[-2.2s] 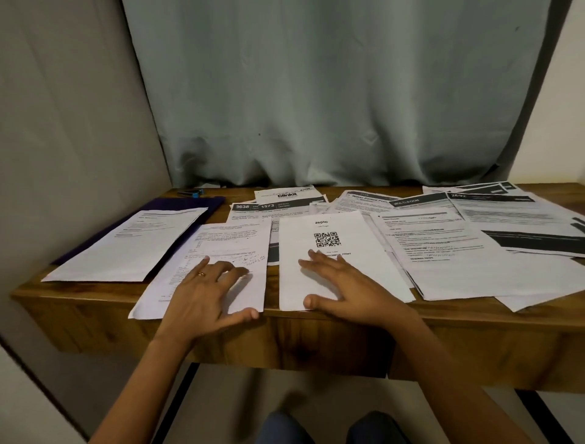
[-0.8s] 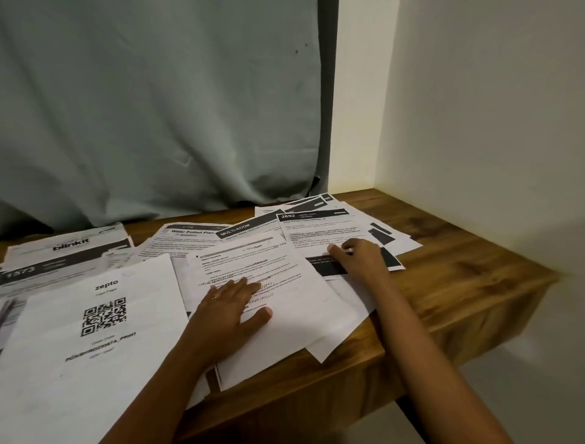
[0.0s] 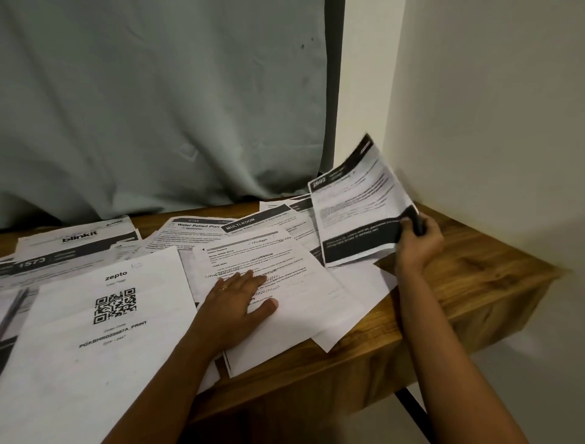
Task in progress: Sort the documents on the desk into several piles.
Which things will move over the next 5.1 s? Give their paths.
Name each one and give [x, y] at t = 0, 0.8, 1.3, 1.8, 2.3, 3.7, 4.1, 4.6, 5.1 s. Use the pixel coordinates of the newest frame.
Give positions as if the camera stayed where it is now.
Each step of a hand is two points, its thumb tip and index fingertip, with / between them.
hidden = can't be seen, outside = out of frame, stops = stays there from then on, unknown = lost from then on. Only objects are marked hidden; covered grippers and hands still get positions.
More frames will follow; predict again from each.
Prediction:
2692 sheet with black bands: [363, 206] [250, 234] [137, 261] [176, 217] [143, 252] outside stops
MULTI-ROOM sheet with black bands: [274, 225] [274, 225] [274, 225] [274, 225] [274, 225] [274, 225] [274, 225] [274, 225] [295, 231]
left hand: [274, 300]/[266, 273] [126, 228]/[160, 230] outside outside outside outside [194, 282]/[193, 257] [299, 280]/[287, 254] [299, 292]/[287, 267]
right hand: [407, 220]/[410, 214] [303, 262]/[314, 248] [198, 288]/[198, 278] [196, 278]/[197, 272] [142, 301]/[149, 290] [75, 326]/[96, 303] [236, 266]/[245, 255] [324, 242]/[345, 238] [331, 246]/[348, 234]

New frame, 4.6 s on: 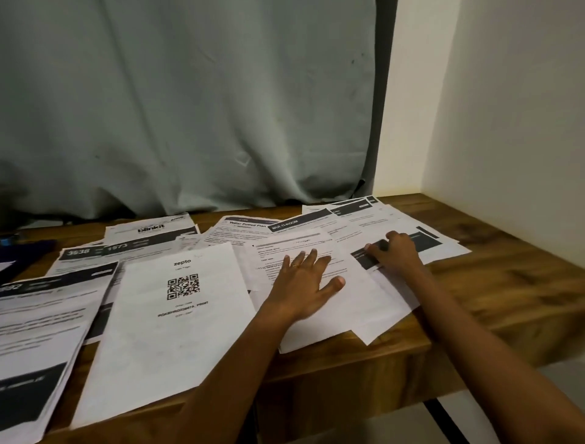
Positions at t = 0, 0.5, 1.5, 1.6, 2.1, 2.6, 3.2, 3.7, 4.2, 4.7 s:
MULTI-ROOM sheet with black bands: [329, 233] [336, 234] [338, 239] [330, 259] [314, 281] [314, 281] [314, 281] [314, 281] hidden hidden
2437 sheet with black bands: [384, 224] [384, 224] [384, 224] [384, 224] [384, 224] [368, 231] [338, 261] [331, 277] [345, 274] [410, 259]
white sheet with dense text: [320, 288] [320, 288] [320, 288] [320, 288] [320, 288] [320, 288] [320, 288] [320, 288] [368, 342] [448, 314]
left hand: [342, 277]/[330, 253] [341, 289]/[329, 266] [287, 234]/[261, 227] [280, 232]/[249, 230] [308, 276]/[272, 248] [310, 279]/[278, 254] [287, 236]/[271, 239] [305, 241]/[281, 241] [320, 247]/[300, 240] [336, 280]/[314, 259]
right hand: [365, 246]/[385, 244] [371, 250]/[388, 240] [404, 254]/[405, 247] [393, 265]/[398, 253] [372, 250]/[385, 235] [377, 255]/[385, 252] [334, 289]/[341, 278] [354, 265]/[371, 258] [381, 255]/[384, 248] [450, 249]/[456, 247]

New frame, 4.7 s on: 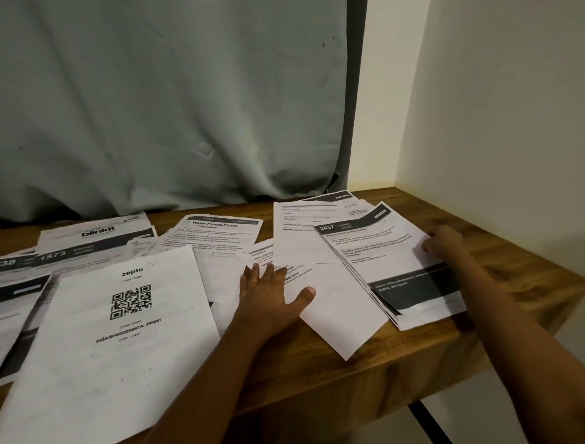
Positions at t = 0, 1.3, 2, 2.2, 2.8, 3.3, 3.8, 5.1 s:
white sheet with dense text: [425, 314] [458, 311] [458, 311] [458, 311] hidden hidden hidden hidden
white text sheet with thin grey header: [300, 233] [293, 233] [261, 243] [237, 267] [148, 280] [2, 291] outside [93, 289]
left hand: [309, 285]/[285, 262] [296, 266]/[276, 256] [225, 222]/[228, 233] [230, 265]/[211, 249] [91, 305]/[76, 273] outside outside outside
right hand: [426, 244]/[431, 242] [302, 266]/[309, 261] [273, 262]/[268, 248] [253, 299]/[246, 279] [212, 267]/[218, 252] [92, 282]/[106, 262] [44, 304]/[60, 291] [180, 271]/[187, 257]

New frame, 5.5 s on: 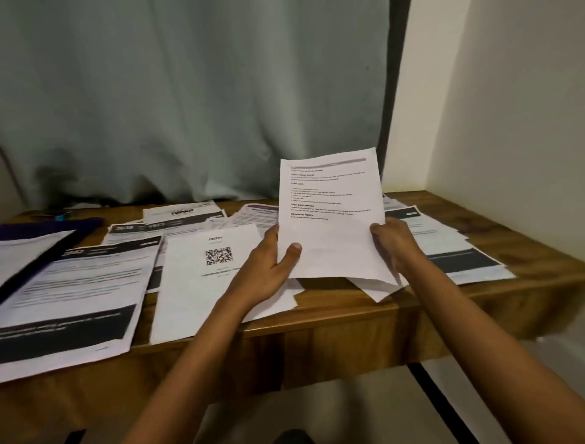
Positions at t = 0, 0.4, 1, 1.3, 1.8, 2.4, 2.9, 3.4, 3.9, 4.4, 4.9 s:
2437 sheet with black bands: [434, 240] [434, 240] [434, 240] [434, 240] [434, 240] [415, 237] [409, 233] [374, 246] [380, 243] [393, 235] [396, 238]
white text sheet with thin grey header: [333, 218] [452, 215] [489, 251] [507, 244] [508, 238] stops
white text sheet with thin grey header: [379, 287] [379, 287] [379, 287] [379, 287] [379, 287] [379, 287] [379, 287] [379, 287] [379, 287] [354, 257] [345, 239]
left hand: [303, 242]/[292, 220] [406, 281]/[386, 247] [452, 290]/[446, 259] [440, 284]/[431, 274] [433, 279]/[429, 278] [419, 246]/[389, 233] [400, 249]/[378, 228] [350, 257]/[333, 238] [349, 263]/[340, 238] [343, 258]/[321, 240] [340, 234]/[333, 228]
right hand: [374, 227]/[370, 221] [498, 228]/[493, 228] [483, 232]/[497, 221] [456, 265]/[452, 241] [469, 244]/[464, 233] [443, 250]/[443, 240] [447, 242]/[441, 234] [410, 239]/[414, 237] [372, 295]/[364, 256] [399, 258]/[394, 244] [395, 261]/[386, 249]

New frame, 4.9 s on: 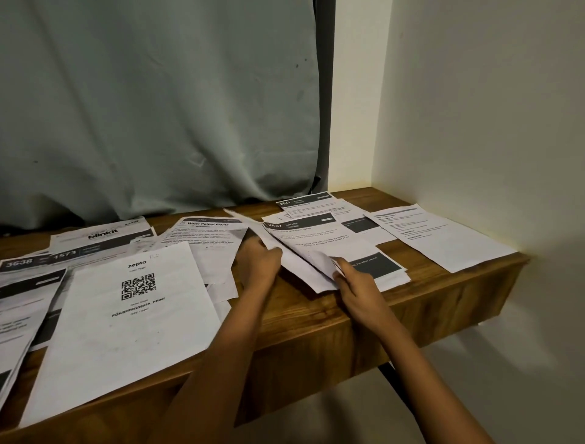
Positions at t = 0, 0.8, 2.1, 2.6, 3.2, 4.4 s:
2437 sheet with black bands: [334, 247] [342, 247] [342, 247] [342, 247] [331, 250] [314, 257]
white text sheet with thin grey header: [283, 252] [217, 191] [448, 228] stops
left hand: [276, 248]/[269, 241] [189, 203]/[179, 186] [363, 283]/[348, 262] [359, 284]/[348, 264] [319, 250]/[303, 243] [325, 268]/[304, 245]
right hand: [334, 272]/[326, 259] [310, 249]/[300, 249] [481, 240]/[505, 228] [402, 243]/[408, 239] [346, 224]/[348, 230] [337, 218]/[356, 208]

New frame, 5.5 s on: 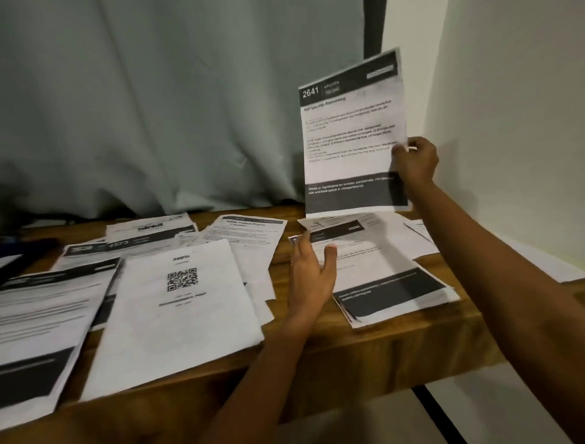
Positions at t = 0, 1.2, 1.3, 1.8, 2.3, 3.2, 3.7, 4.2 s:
2641 sheet with black bands: [353, 137] [145, 243] [126, 246] [85, 268] [45, 271] outside outside outside
left hand: [333, 242]/[308, 224] outside outside outside outside outside outside [19, 294]/[3, 278]
right hand: [400, 145]/[400, 144] [200, 240]/[201, 237] [187, 244]/[185, 242] [148, 255]/[151, 251] [118, 257]/[122, 253] outside outside [68, 279]/[91, 264]

